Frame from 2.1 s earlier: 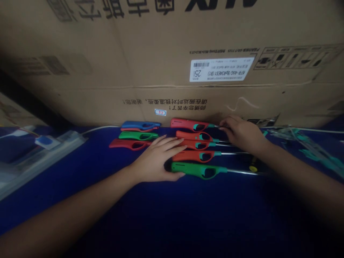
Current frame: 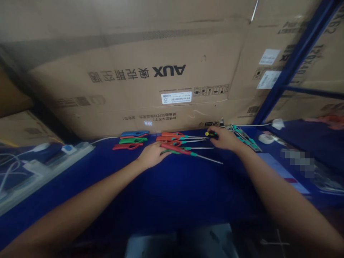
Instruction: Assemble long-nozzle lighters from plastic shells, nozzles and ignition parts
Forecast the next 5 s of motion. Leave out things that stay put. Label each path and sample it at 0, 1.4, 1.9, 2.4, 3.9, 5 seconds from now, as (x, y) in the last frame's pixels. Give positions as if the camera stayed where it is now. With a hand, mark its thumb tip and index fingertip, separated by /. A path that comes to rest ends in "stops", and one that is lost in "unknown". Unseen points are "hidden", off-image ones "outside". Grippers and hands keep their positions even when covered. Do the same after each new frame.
red long-nozzle lighter: (183, 151) (177, 167) (171, 170) (186, 171) (180, 170) (174, 174)
black and yellow screwdriver: (211, 135) (178, 134) (160, 146) (190, 147) (185, 150) (178, 158)
left hand: (171, 153)/(171, 149) (163, 176)/(167, 167) (165, 182)/(167, 168) (175, 184)/(176, 173) (172, 178)/(174, 179) (175, 190)/(176, 189)
right hand: (212, 139)/(208, 135) (166, 133)/(170, 142) (151, 146)/(156, 148) (188, 133)/(191, 142) (182, 142)/(184, 151) (173, 167)/(175, 149)

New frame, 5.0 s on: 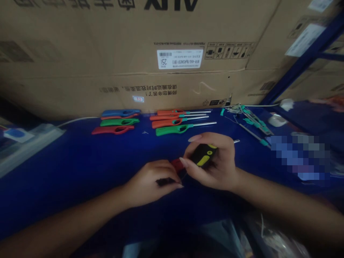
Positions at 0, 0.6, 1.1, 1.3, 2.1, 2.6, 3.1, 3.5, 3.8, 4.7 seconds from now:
red long-nozzle lighter: (179, 166) (187, 162) (182, 164) (184, 164) (192, 163) (194, 161) (192, 164) (195, 162) (194, 163) (193, 165)
black and yellow screwdriver: (200, 156) (207, 143) (193, 146) (185, 144) (200, 140) (189, 139) (187, 145) (196, 136) (188, 137) (197, 145)
left hand: (182, 186)/(183, 185) (179, 174)/(183, 158) (180, 174)/(182, 161) (181, 174)/(182, 160) (189, 175)/(193, 159) (188, 174)/(194, 161) (188, 175)/(193, 163) (190, 179)/(196, 161) (191, 178)/(195, 161) (190, 177)/(194, 162)
right hand: (183, 163)/(195, 141) (187, 147)/(203, 127) (183, 157)/(185, 132) (178, 155)/(168, 136) (187, 150)/(183, 129) (196, 140)/(176, 127) (189, 148)/(172, 137) (186, 139)/(182, 128) (193, 135)/(176, 124) (190, 145)/(179, 130)

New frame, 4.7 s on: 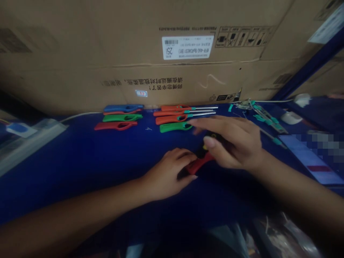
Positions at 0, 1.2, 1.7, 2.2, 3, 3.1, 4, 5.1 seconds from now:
red long-nozzle lighter: (200, 163) (198, 164) (199, 164) (199, 163) (196, 166) (204, 161) (178, 108) (182, 107)
black and yellow screwdriver: (209, 143) (205, 141) (204, 144) (202, 142) (206, 147) (216, 126) (230, 114) (228, 118)
green long-nozzle lighter: (178, 127) (178, 127) (178, 127) (178, 127) (178, 127) (178, 127) (178, 127) (189, 120)
left hand: (196, 176)/(200, 160) (196, 177)/(200, 160) (196, 177)/(200, 162) (196, 177)/(199, 163) (194, 171)/(201, 157) (186, 169)/(194, 158) (170, 114)/(170, 107) (176, 122)/(176, 111)
right hand: (200, 142)/(188, 126) (198, 145)/(186, 127) (201, 144)/(186, 131) (206, 144)/(185, 131) (192, 157)/(185, 146) (203, 135)/(197, 123) (229, 117)/(224, 112) (225, 125)/(223, 117)

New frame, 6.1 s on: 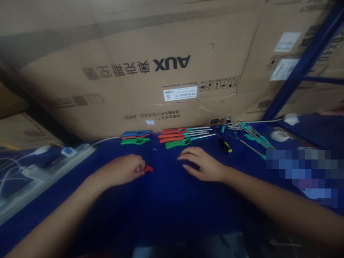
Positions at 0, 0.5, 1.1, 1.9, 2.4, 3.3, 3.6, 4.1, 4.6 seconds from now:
red plastic shell half: (144, 168) (175, 169) (171, 161) (173, 165) (172, 164) (165, 165) stops
red plastic shell half: hidden hidden (176, 167) (167, 180) stops
metal nozzle with ignition wires: hidden hidden hidden hidden (261, 152) (191, 158) (189, 158) (188, 159) (183, 170)
left hand: (143, 171)/(142, 172) (173, 177)/(175, 160) (168, 169)/(171, 159) (171, 175)/(174, 167) (165, 177)/(170, 172) (167, 175)/(169, 158) (166, 173)/(167, 160) (163, 172)/(167, 165) (161, 171)/(167, 165)
right hand: (186, 167)/(178, 160) (186, 176)/(189, 171) (190, 156)/(192, 157) (196, 147)/(206, 153) (247, 145)/(247, 144) (187, 161)/(188, 159) (187, 161)/(185, 155) (189, 163)/(180, 159) (185, 172)/(180, 173)

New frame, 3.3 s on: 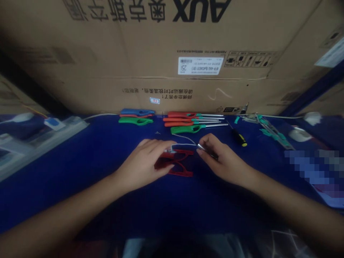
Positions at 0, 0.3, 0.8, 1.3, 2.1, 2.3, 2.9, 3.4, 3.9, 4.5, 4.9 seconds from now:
metal nozzle with ignition wires: (203, 148) (202, 148) (202, 149) (193, 161) (191, 173) (193, 168) (192, 175) (199, 170) (198, 171) (196, 171) (194, 170)
left hand: (172, 163)/(176, 145) (171, 161)/(175, 148) (169, 160)/(175, 153) (168, 159)/(175, 153) (168, 162)/(172, 163) (168, 162)/(172, 162) (170, 167)/(173, 169) (175, 166)/(178, 165) stops
right hand: (199, 151)/(200, 149) (199, 151)/(197, 144) (202, 154)/(192, 148) (195, 164)/(188, 163) (195, 174)/(189, 178) (195, 170)/(188, 172) (197, 177)/(200, 182) (203, 169)/(204, 174) (201, 170)/(205, 176) (194, 174)/(188, 170) (193, 173)/(190, 173)

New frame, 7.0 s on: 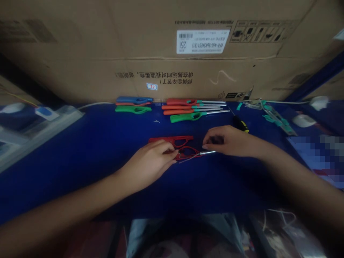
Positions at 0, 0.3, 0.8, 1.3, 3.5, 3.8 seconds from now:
metal nozzle with ignition wires: (207, 153) (204, 153) (202, 154) (198, 153) (221, 156) (220, 156)
left hand: (176, 160)/(179, 157) (177, 160)/(180, 155) (175, 158)/(181, 148) (174, 156)/(182, 149) (176, 158)/(183, 156) (176, 158)/(183, 156)
right hand: (203, 148)/(204, 148) (200, 154)/(206, 153) (200, 154)/(205, 154) (199, 152)/(201, 154) (250, 119)/(252, 112) (248, 120)/(251, 115)

